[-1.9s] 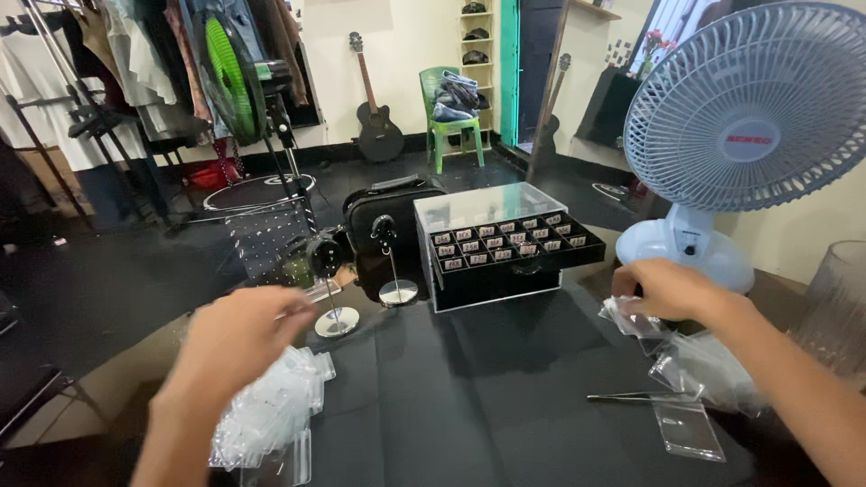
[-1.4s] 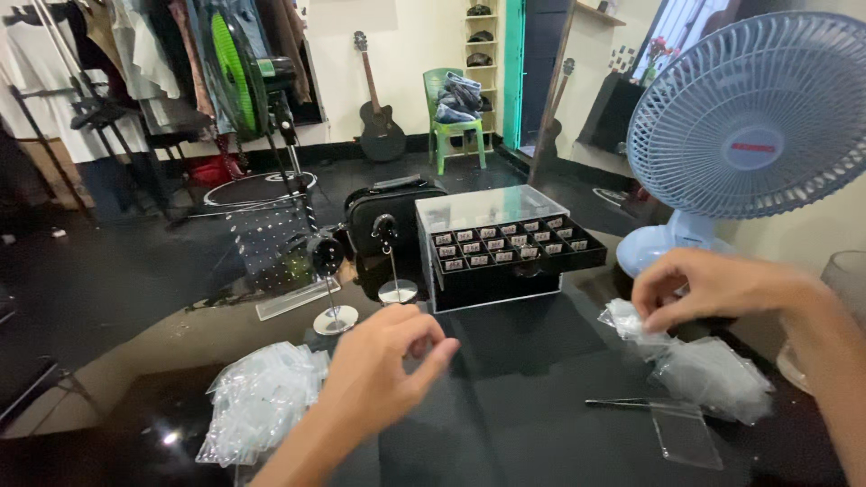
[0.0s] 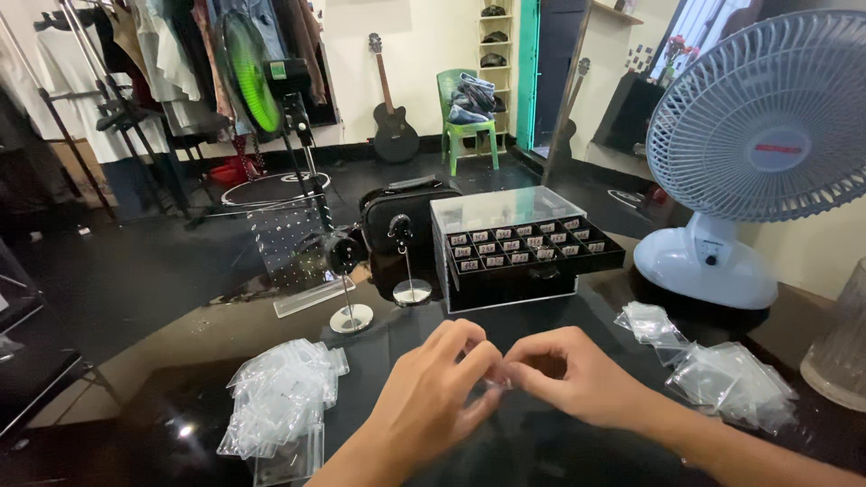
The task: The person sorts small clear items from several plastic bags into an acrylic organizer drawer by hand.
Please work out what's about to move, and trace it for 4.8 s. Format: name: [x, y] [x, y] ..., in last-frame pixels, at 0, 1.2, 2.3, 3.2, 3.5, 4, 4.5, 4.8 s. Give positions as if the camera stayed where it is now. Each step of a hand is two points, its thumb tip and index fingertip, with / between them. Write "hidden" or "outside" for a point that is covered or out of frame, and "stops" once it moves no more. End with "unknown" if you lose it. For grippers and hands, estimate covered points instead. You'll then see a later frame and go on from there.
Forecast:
small clear zip bag: [495, 383] [470, 357] [495, 374] [451, 353] [315, 368] hidden hidden hidden
small clear zip bag: hidden hidden hidden hidden hidden hidden [657, 318] [592, 369]
tiny jewelry piece: hidden [538, 244] [503, 356] hidden hidden hidden hidden hidden
left hand: [499, 382]/[489, 372] [493, 375]/[476, 340] [496, 357]/[492, 360] [438, 323]/[442, 326] [319, 353]/[315, 357] [405, 336]/[407, 334] [426, 362]/[430, 362] [498, 376]/[496, 353]
right hand: [501, 369]/[505, 393] [539, 242]/[540, 248] [507, 354]/[513, 361] [533, 313]/[518, 278] [659, 288]/[649, 299] [657, 317]/[654, 312] [651, 301]/[648, 302] [593, 340]/[586, 346]

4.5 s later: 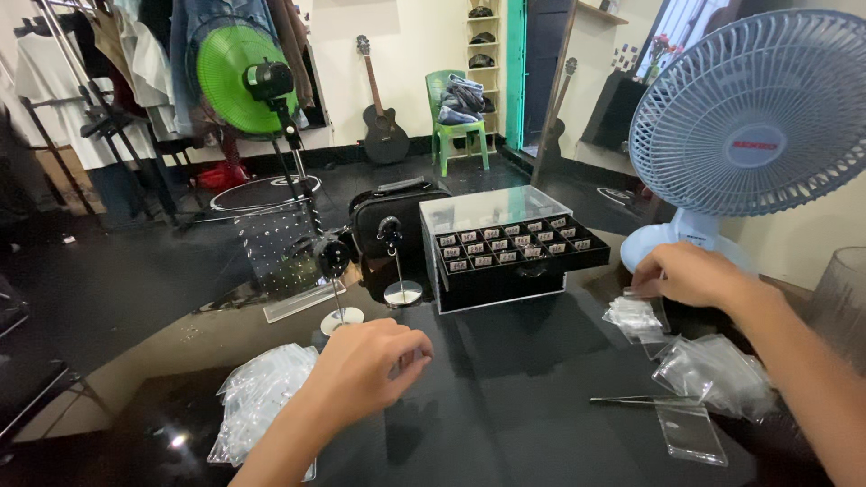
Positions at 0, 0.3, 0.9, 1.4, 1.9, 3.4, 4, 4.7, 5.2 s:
small clear zip bag: [645, 311] [582, 363] [489, 399] [488, 390] [479, 371] [471, 362] [476, 361] [490, 378] [400, 412]
tiny jewelry piece: hidden hidden hidden hidden hidden [527, 249] [483, 361] [490, 392] hidden
left hand: [419, 361]/[423, 361] [490, 372]/[487, 349] [485, 369]/[474, 371] [505, 407]/[472, 375] [487, 386]/[482, 350] [480, 379]/[466, 335] [498, 376]/[466, 335] [474, 353]/[472, 364] [394, 381]/[383, 386]
right hand: [639, 295]/[636, 296] [583, 335]/[576, 340] [489, 373]/[488, 382] [486, 365]/[489, 371] [491, 361]/[496, 363] [532, 250]/[533, 252] [486, 362]/[487, 347] [488, 347]/[490, 355] [590, 240]/[589, 256]

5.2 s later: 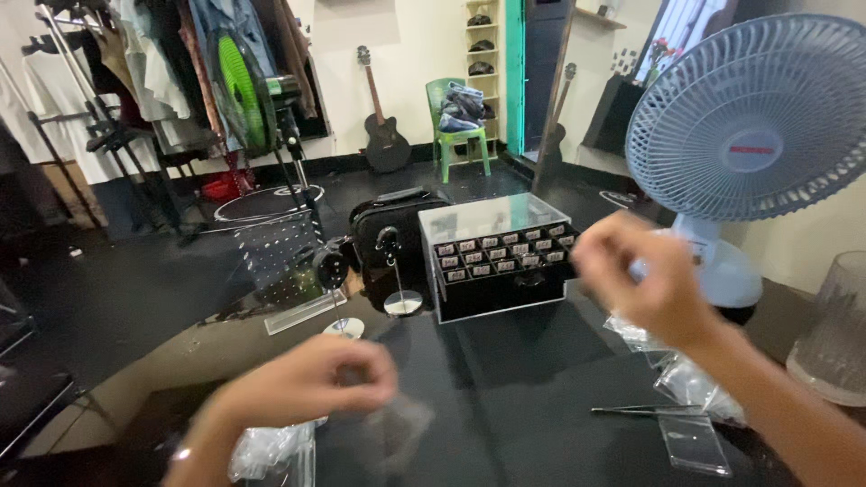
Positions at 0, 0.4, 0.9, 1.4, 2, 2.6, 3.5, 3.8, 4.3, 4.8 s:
small clear zip bag: [396, 427] [311, 379] hidden hidden hidden hidden hidden hidden hidden hidden
small clear zip bag: hidden [640, 329] [625, 330] [489, 412] [491, 423] [453, 381] [459, 381] [457, 383] [470, 388] [468, 388]
tiny jewelry piece: hidden hidden hidden hidden hidden hidden hidden [524, 253] [483, 378] hidden
left hand: [390, 397]/[380, 401] [290, 373]/[300, 376] [427, 350]/[430, 349] [475, 389]/[479, 391] [475, 402]/[477, 399] [469, 389]/[454, 356] [472, 395]/[461, 358] [473, 395]/[460, 357] [485, 402]/[469, 360] [492, 395]/[472, 362]
right hand: [585, 251]/[583, 267] [633, 330]/[629, 318] [632, 304]/[629, 307] [487, 393]/[487, 405] [496, 377]/[502, 386] [524, 260]/[519, 263] [527, 268]/[530, 270] [528, 248]/[534, 252] [486, 379]/[489, 382] [481, 380]/[481, 374]

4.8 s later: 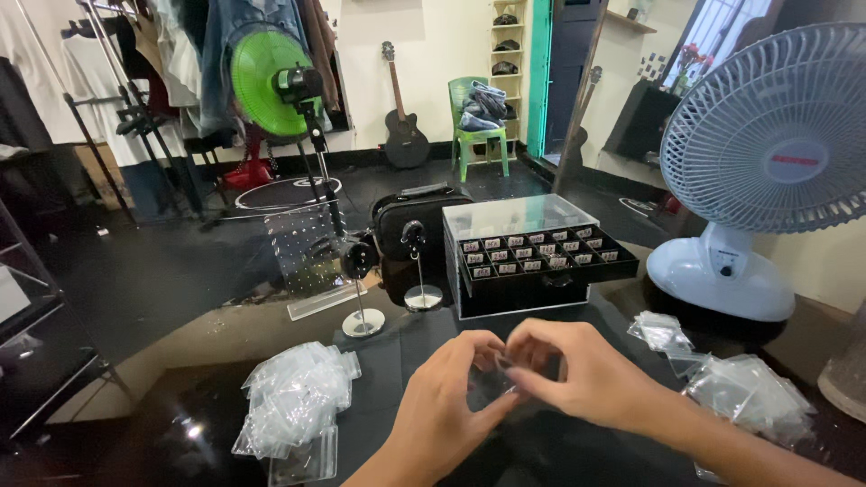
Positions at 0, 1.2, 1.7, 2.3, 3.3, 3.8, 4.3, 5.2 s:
small clear zip bag: [495, 381] [481, 366] [320, 366] hidden hidden hidden hidden hidden
small clear zip bag: hidden hidden hidden [664, 331] [534, 421] [513, 409] [515, 409] [526, 361]
left hand: [521, 389]/[502, 355] [461, 354]/[463, 355] [303, 367]/[309, 366] [467, 334]/[466, 330] [533, 378]/[532, 377] [528, 374]/[519, 373] [528, 382]/[523, 377] [531, 386]/[536, 358]
right hand: [508, 374]/[509, 368] [533, 352]/[525, 302] [655, 320]/[654, 320] [660, 324]/[662, 316] [526, 386]/[531, 398] [532, 367]/[536, 398] [530, 378]/[506, 363] [530, 350]/[530, 363]

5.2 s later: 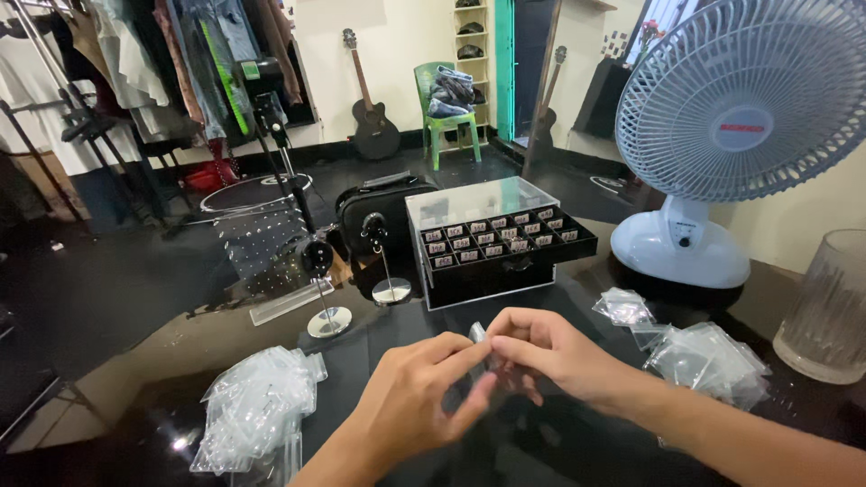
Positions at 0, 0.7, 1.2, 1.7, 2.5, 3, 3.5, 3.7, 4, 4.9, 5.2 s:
small clear zip bag: [484, 354] [495, 369] [474, 357] [470, 360] [465, 362] [465, 359] [467, 359] [473, 357] [469, 363] [494, 377] [495, 373]
tiny jewelry piece: hidden hidden hidden hidden hidden hidden [508, 237] [486, 315] [476, 352] [493, 378] [499, 386]
left hand: [489, 380]/[494, 351] [506, 388]/[479, 365] [486, 364]/[480, 341] [481, 368]/[477, 347] [475, 371]/[470, 351] [475, 372]/[476, 352] [487, 374]/[471, 345] [496, 379]/[475, 348] [489, 374]/[477, 351] [476, 350]/[475, 359] [483, 358]/[474, 351]
right hand: [489, 343]/[490, 356] [497, 350]/[509, 362] [523, 288]/[520, 305] [522, 250]/[521, 254] [523, 252]/[526, 255] [524, 253]/[525, 258] [514, 238]/[520, 244] [493, 311]/[496, 314] [483, 356]/[484, 366] [484, 351]/[489, 359] [491, 349]/[495, 356]

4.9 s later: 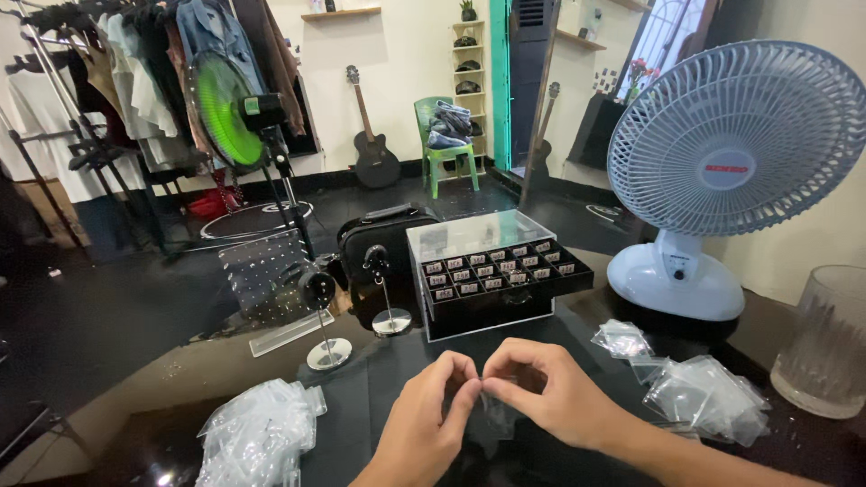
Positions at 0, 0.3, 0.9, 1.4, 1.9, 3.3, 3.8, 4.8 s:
small clear zip bag: [492, 410] [494, 406] [482, 400] [456, 418] [294, 406] hidden hidden hidden
small clear zip bag: hidden hidden hidden hidden hidden [579, 380] [470, 439] [490, 423]
tiny jewelry piece: [492, 411] [498, 420] [489, 418] [458, 435] hidden hidden hidden hidden
left hand: [475, 383]/[474, 392] [481, 391]/[473, 384] [469, 376]/[470, 382] [453, 387]/[452, 390] [300, 412]/[307, 408] [481, 425]/[480, 395] [470, 397]/[478, 392] [523, 448]/[470, 418]
right hand: [483, 383]/[488, 392] [489, 381]/[494, 388] [491, 373]/[492, 381] [504, 364]/[508, 370] [628, 300]/[627, 307] [570, 367]/[590, 355] [487, 405]/[493, 420] [476, 410]/[498, 421]

